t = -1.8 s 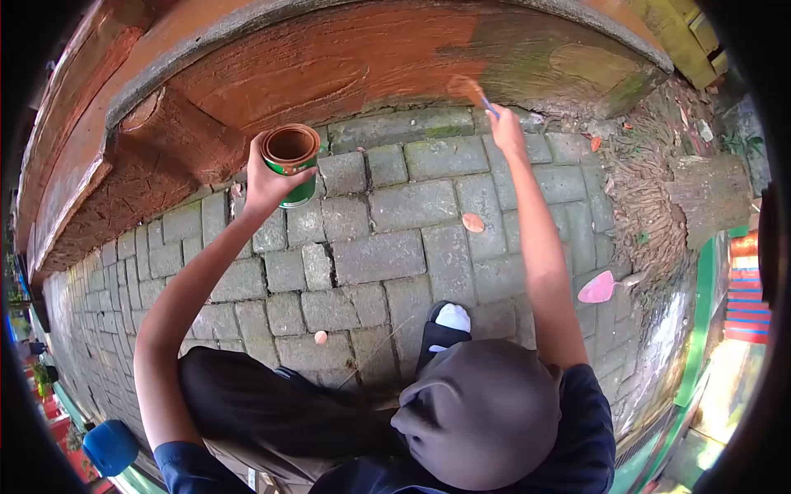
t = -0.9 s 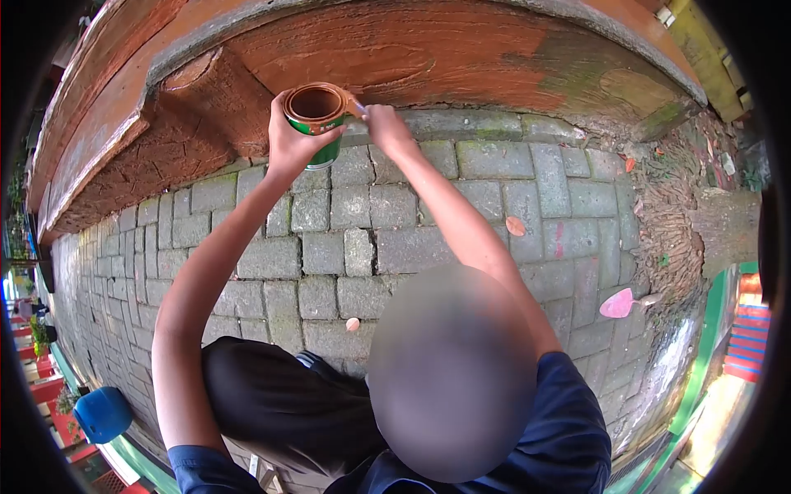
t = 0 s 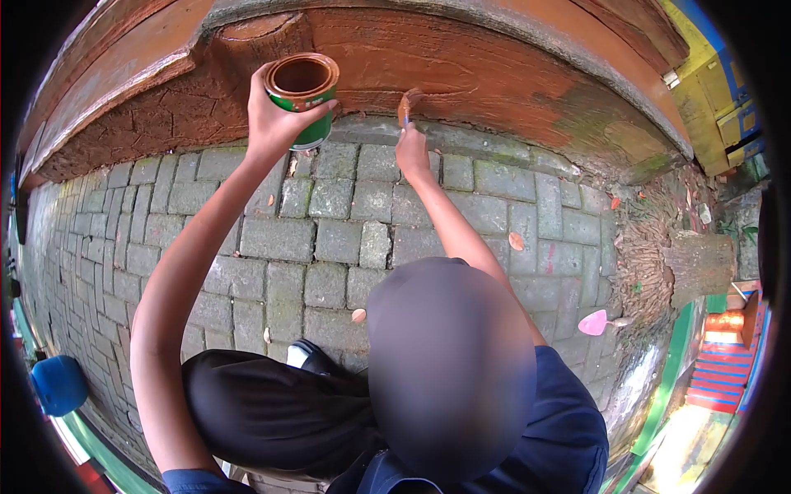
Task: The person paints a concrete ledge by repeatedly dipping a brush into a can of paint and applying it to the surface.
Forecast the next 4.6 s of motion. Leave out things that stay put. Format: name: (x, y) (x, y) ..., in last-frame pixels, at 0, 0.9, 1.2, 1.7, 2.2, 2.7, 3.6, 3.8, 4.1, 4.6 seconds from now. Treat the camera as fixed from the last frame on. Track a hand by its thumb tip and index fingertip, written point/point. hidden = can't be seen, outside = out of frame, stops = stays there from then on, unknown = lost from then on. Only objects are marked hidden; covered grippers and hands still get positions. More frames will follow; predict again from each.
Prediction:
green paint can: (304, 96) (351, 62) (415, 95) (415, 127) (394, 89) (545, 65) (574, 94) (587, 97) (590, 89) (571, 81)
blue-handled paintbrush: (405, 112) (546, 141) (577, 152) (463, 126) (545, 143) (465, 121) (609, 163) (576, 154) (525, 144) (564, 152)
left hand: (333, 101)/(283, 62) (377, 64)/(338, 27) (437, 105)/(401, 58) (438, 153)/(381, 79) (418, 128)/(367, 46) (569, 114)/outside (585, 130)/(561, 42) (594, 133)/(577, 49) (598, 120)/(580, 41) (580, 111)/(558, 34)
right hand: (403, 130)/(405, 131) (547, 150)/(548, 151) (574, 161)/(571, 162) (460, 140)/(458, 141) (546, 156)/(544, 159) (469, 131)/(466, 135) (606, 172)/(604, 174) (572, 161)/(569, 164) (522, 155)/(521, 157) (571, 165)/(571, 161)

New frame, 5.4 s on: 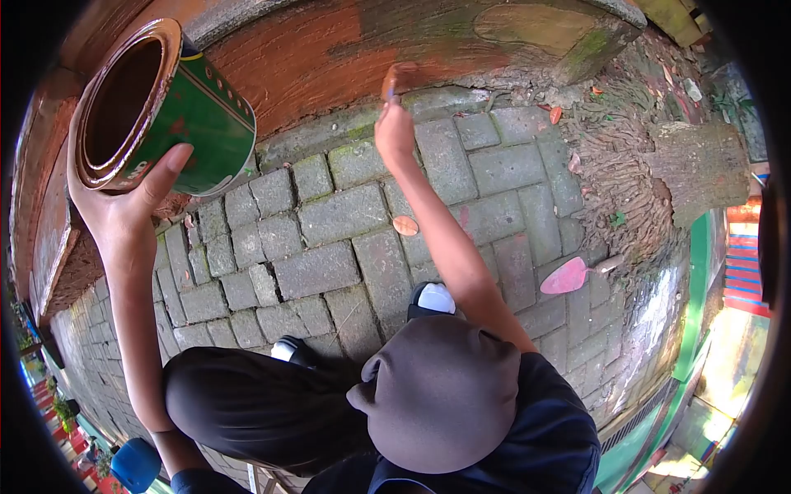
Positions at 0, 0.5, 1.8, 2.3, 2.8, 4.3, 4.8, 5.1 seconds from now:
green paint can: (164, 111) (121, 136) (152, 119) (170, 175) (154, 197) (194, 191) (204, 192) (209, 182)
blue-handled paintbrush: (392, 85) (367, 88) (365, 111) (292, 11) (84, 233) (182, 147) (185, 153) (198, 139)
left hand: (177, 143)/(121, 91) (157, 164)/(89, 103) (200, 151)/(112, 79) (205, 220)/(138, 126) (187, 243)/(122, 142) (227, 225)/(171, 136) (232, 226)/(184, 137) (236, 211)/(186, 130)
right hand: (386, 106)/(390, 107) (389, 97)/(391, 92) (375, 122)/(377, 126) (405, 20)/outside (98, 210)/(77, 184) (187, 135)/(210, 123) (171, 117)/(223, 109) (203, 110)/(235, 98)

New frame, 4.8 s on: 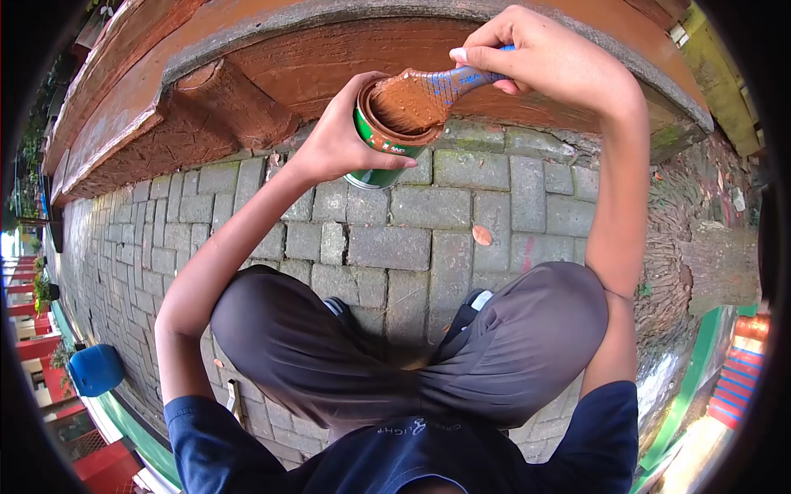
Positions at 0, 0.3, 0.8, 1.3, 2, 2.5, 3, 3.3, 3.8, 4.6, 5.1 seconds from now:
green paint can: (394, 127) (396, 123) (404, 127) (405, 131) (407, 124) (410, 120) (412, 117) (421, 108) (426, 110) (431, 109) (435, 119)
blue-handled paintbrush: (438, 90) (438, 87) (444, 98) (470, 87) (474, 72) (472, 59) (480, 48) (487, 50) hidden hidden (491, 50)
left hand: (412, 165)/(390, 76) (413, 156)/(389, 72) (421, 159)/(395, 78) (423, 168)/(402, 82) (428, 153)/(399, 73) (432, 150)/(402, 70) (433, 145)/(403, 69) (443, 136)/(412, 57) (451, 136)/(433, 40) (462, 133)/(443, 50) (449, 153)/(440, 64)
right hand: (457, 62)/(479, 81) (468, 72)/(475, 78) (459, 79)/(509, 107) (508, 60)/(535, 104) (521, 49)/(540, 93) (524, 42)/(534, 85) (537, 35)/(541, 79) (535, 34)/(539, 77) (539, 45)/(544, 80) (533, 53)/(552, 85) (544, 72)/(562, 102)

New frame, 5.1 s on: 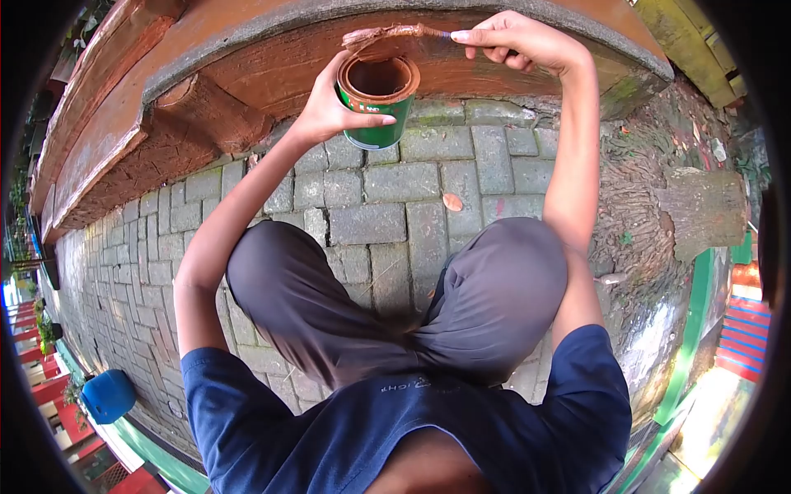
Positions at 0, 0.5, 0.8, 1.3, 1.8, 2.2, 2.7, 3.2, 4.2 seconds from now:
green paint can: (377, 96) (376, 100) (389, 101) (414, 100) (428, 80) (413, 77) (397, 82) (378, 88) (370, 102)
blue-handled paintbrush: (413, 32) (422, 40) (457, 41) (484, 33) (496, 31) (468, 34) (584, 65) (486, 45) (561, 69)
left hand: (392, 122)/(377, 51) (390, 122)/(377, 53) (398, 132)/(389, 57) (422, 122)/(418, 58) (439, 98)/(427, 45) (431, 88)/(405, 51) unknown
right hand: (458, 40)/(484, 62) (468, 29)/(483, 55) (496, 44)/(507, 57) (517, 43)/(522, 45) (522, 47)/(529, 49) (483, 49)/(495, 50) (580, 79)/(584, 88) (481, 66)/(486, 69) (553, 76)/(559, 78)

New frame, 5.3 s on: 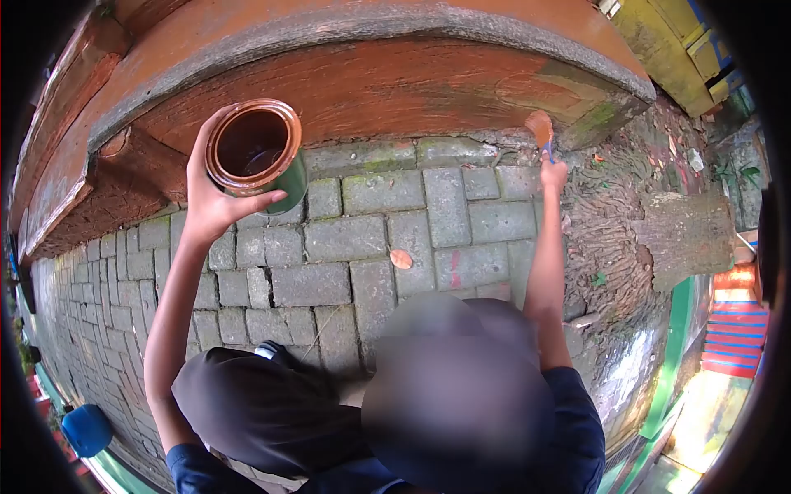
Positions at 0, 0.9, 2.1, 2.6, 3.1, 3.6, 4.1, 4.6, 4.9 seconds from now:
green paint can: (257, 154) (313, 163) (326, 172) (329, 177) (326, 174) (329, 181) (354, 179) (285, 208) (233, 248)
blue-handled paintbrush: (545, 136) (553, 132) (553, 119) (391, 121) (511, 97) (587, 117) (522, 73) (290, 105) (223, 134)
left hand: (283, 194)/(236, 106) (331, 188)/(282, 128) (352, 202)/(302, 142) (354, 206)/(304, 146) (355, 202)/(298, 145) (357, 214)/(302, 150) (379, 213)/(328, 145) (321, 233)/(254, 181) (267, 266)/(201, 233)
right hand: (542, 151)/(544, 161) (544, 140)/(546, 141) (548, 133)/(547, 147) (397, 138)/(403, 148) (523, 119)/(530, 125) (583, 125)/(584, 128) (515, 92)/(520, 88) (303, 131)/(306, 117) (241, 154)/(244, 143)

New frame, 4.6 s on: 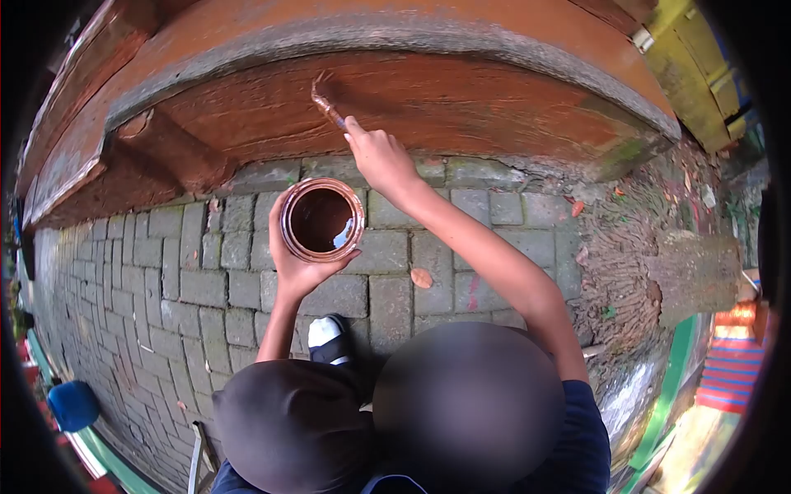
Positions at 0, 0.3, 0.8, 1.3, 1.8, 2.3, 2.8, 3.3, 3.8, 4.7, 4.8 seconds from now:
green paint can: (321, 220) (258, 255) (219, 263) (296, 211) (339, 205) (335, 203) (384, 175) (424, 130) (421, 150) (451, 213) (458, 217)
blue-handled paintbrush: (331, 110) (254, 130) (257, 141) (454, 129) (614, 164) (627, 145) (572, 110) (576, 46) (491, 104) (498, 198) (486, 203)
left hand: (356, 251)/(290, 188) (293, 278)/(224, 234) (257, 276)/(185, 249) (331, 236)/(261, 183) (365, 237)/(305, 170) (361, 235)/(299, 167) (410, 217)/(361, 133) (444, 183)/(417, 64) (455, 191)/(410, 83) (460, 261)/(458, 153) (463, 265)/(467, 156)
right hand: (343, 139)/(346, 124) (272, 155)/(275, 143) (269, 150)/(286, 157) (468, 147)/(476, 161) (610, 175)/(608, 187) (619, 149)/(616, 154) (568, 135)/(566, 143) (626, 94)/(611, 101) (562, 139)/(562, 129) (531, 211)/(514, 190) (513, 214)/(502, 192)

